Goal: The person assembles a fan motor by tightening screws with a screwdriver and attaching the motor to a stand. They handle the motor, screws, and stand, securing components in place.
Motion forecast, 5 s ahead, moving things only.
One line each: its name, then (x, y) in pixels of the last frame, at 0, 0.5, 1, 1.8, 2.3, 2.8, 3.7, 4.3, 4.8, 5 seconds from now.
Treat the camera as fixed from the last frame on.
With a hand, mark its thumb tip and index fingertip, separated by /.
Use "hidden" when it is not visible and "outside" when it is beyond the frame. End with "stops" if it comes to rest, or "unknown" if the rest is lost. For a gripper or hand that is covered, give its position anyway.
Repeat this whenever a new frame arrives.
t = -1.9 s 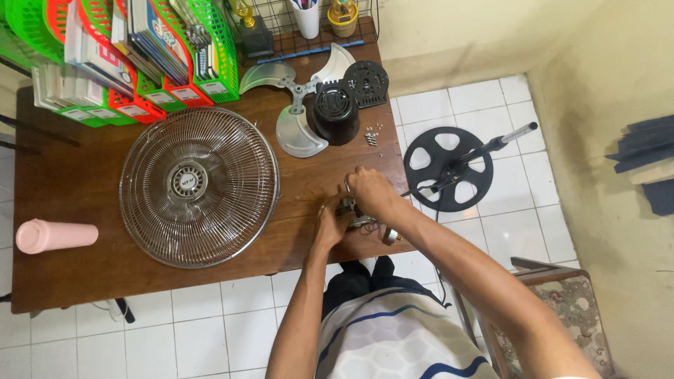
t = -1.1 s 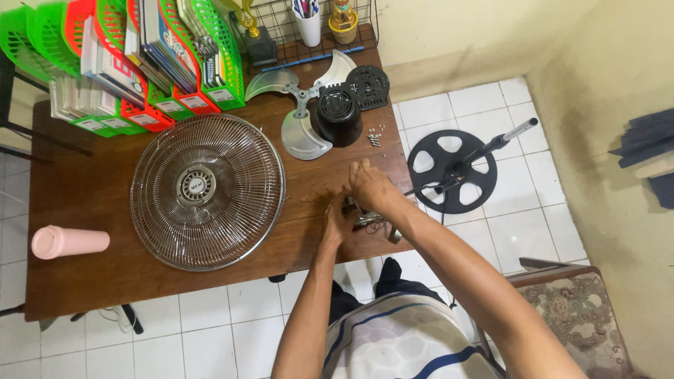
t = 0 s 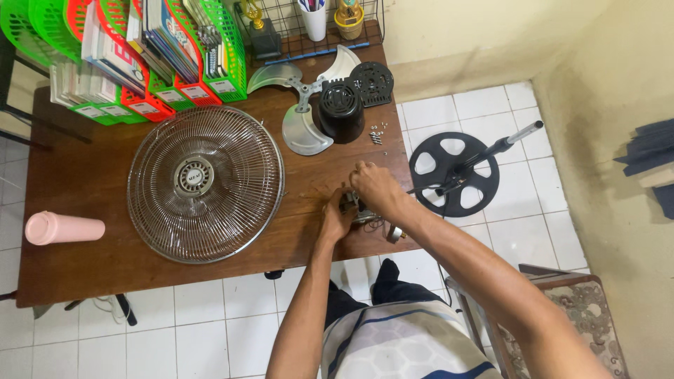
right hand: (367, 187)/(361, 181) (357, 187)/(365, 190) (363, 185)/(359, 175) (364, 187)/(359, 176) (352, 184)/(363, 178) (362, 188)/(365, 182) (360, 188)/(362, 187) (360, 199)/(359, 185) (346, 190)/(357, 174) (356, 193)/(357, 173)

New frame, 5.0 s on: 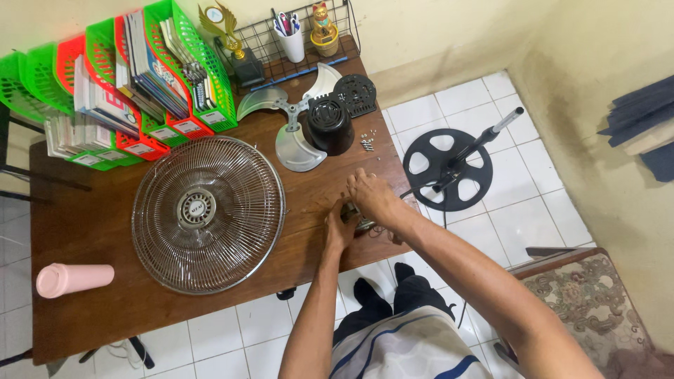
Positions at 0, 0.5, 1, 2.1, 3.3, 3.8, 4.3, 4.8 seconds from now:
left hand: (358, 217)/(352, 200) (358, 215)/(345, 196) (358, 216)/(350, 197) (356, 217)/(349, 200) (356, 217)/(350, 199) (359, 215)/(348, 197) (369, 228)/(350, 197) (371, 229)/(349, 197)
right hand: (357, 200)/(354, 181) (347, 196)/(364, 184) (360, 193)/(362, 185) (352, 195)/(364, 183) (363, 200)/(366, 189) (366, 195)/(375, 192) stops

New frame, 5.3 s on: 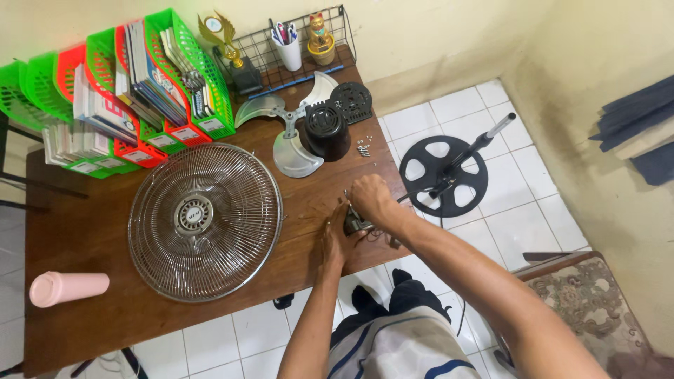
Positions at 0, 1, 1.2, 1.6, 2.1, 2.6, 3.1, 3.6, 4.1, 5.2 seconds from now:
metal fan motor with wires: (356, 221) (370, 218) stops
black-handled screwdriver: hidden (386, 245) (391, 249) (406, 252) (441, 208) (459, 189) (461, 180) (459, 179) (457, 178) (409, 213)
left hand: (365, 233)/(346, 202) (373, 244)/(382, 237) (376, 254)/(385, 244) (403, 256)/(401, 247) (393, 223)/(391, 211) (388, 171)/(383, 165) (383, 165)/(380, 160) (375, 162)/(373, 162) (387, 150)/(380, 150) (352, 191)/(362, 189)
right hand: (356, 200)/(364, 202) (389, 259)/(379, 252) (391, 263)/(383, 253) (402, 270)/(396, 255) (439, 228)/(432, 217) (458, 206)/(452, 202) (460, 194)/(455, 196) (457, 193)/(453, 195) (457, 192)/(451, 191) (426, 226)/(415, 219)

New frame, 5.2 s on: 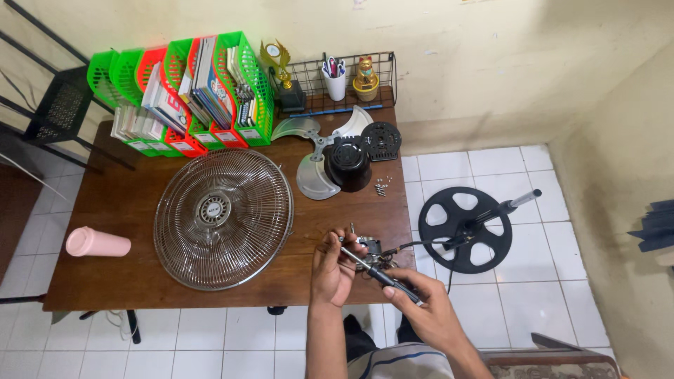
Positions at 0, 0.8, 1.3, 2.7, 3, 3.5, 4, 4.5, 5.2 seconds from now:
metal fan motor with wires: (368, 253) (368, 253) (368, 253) (368, 253) (359, 259) (364, 261) (375, 263) (382, 261) (382, 259)
black-handled screwdriver: (377, 274) (337, 298) (318, 303) (380, 304) (394, 288) (391, 248) (376, 236) (379, 232) (373, 228)
small metal screw: (339, 244) (299, 270) (288, 269) (365, 267) hidden hidden hidden hidden hidden
left hand: (332, 237)/(342, 237) (293, 270)/(303, 266) (284, 274)/(294, 267) (361, 268)/(370, 268) (343, 256)/(341, 238) (364, 276)/(347, 231) (366, 263)/(351, 231) stops
right hand: (387, 291)/(383, 280) (350, 313)/(344, 305) (321, 320)/(320, 308) (366, 306)/(370, 266) (381, 293)/(379, 257) (387, 256)/(373, 230) (384, 244)/(366, 238) (380, 234)/(364, 237) (374, 225)/(357, 220)

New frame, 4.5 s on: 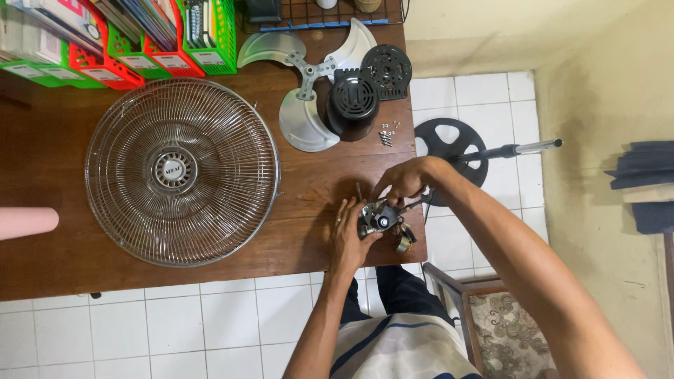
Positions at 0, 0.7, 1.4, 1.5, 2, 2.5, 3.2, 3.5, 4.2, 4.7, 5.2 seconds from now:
metal fan motor with wires: (378, 219) (378, 218) (377, 216) (377, 216) (379, 217) (380, 219) (379, 214) (378, 214) (368, 211) (361, 208) (362, 206)
right hand: (394, 204)/(372, 204) (387, 194)/(364, 185) (394, 212)/(375, 206) (394, 212)/(376, 207) (393, 212)/(375, 207) (400, 212)/(372, 208) (390, 196)/(383, 193) (389, 200)/(384, 195) (378, 203)/(380, 183) (378, 197)/(378, 197) (388, 208)/(388, 197)

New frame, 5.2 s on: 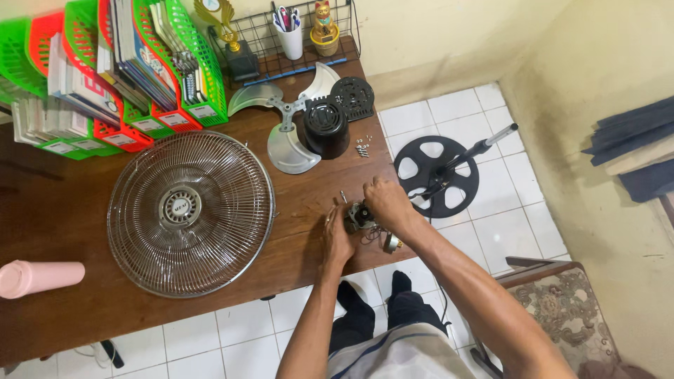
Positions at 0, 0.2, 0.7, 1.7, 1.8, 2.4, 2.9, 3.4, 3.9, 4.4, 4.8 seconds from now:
left hand: (369, 230)/(351, 203) (370, 231)/(351, 204) (370, 231)/(352, 202) (367, 233)/(351, 203) (367, 234)/(352, 204) (368, 233)/(353, 206) (370, 233)/(350, 205) (370, 233)/(348, 205) (369, 233)/(347, 204) (391, 232)/(354, 210) (386, 222)/(357, 208)
right hand: (376, 202)/(373, 192) (363, 195)/(373, 197) (376, 203)/(376, 198) (369, 198)/(366, 189) (367, 200)/(364, 191) (375, 202)/(371, 192) (372, 204)/(369, 190) (365, 200)/(373, 194) (365, 199)/(377, 194) (365, 202)/(376, 194) (375, 211)/(378, 191)

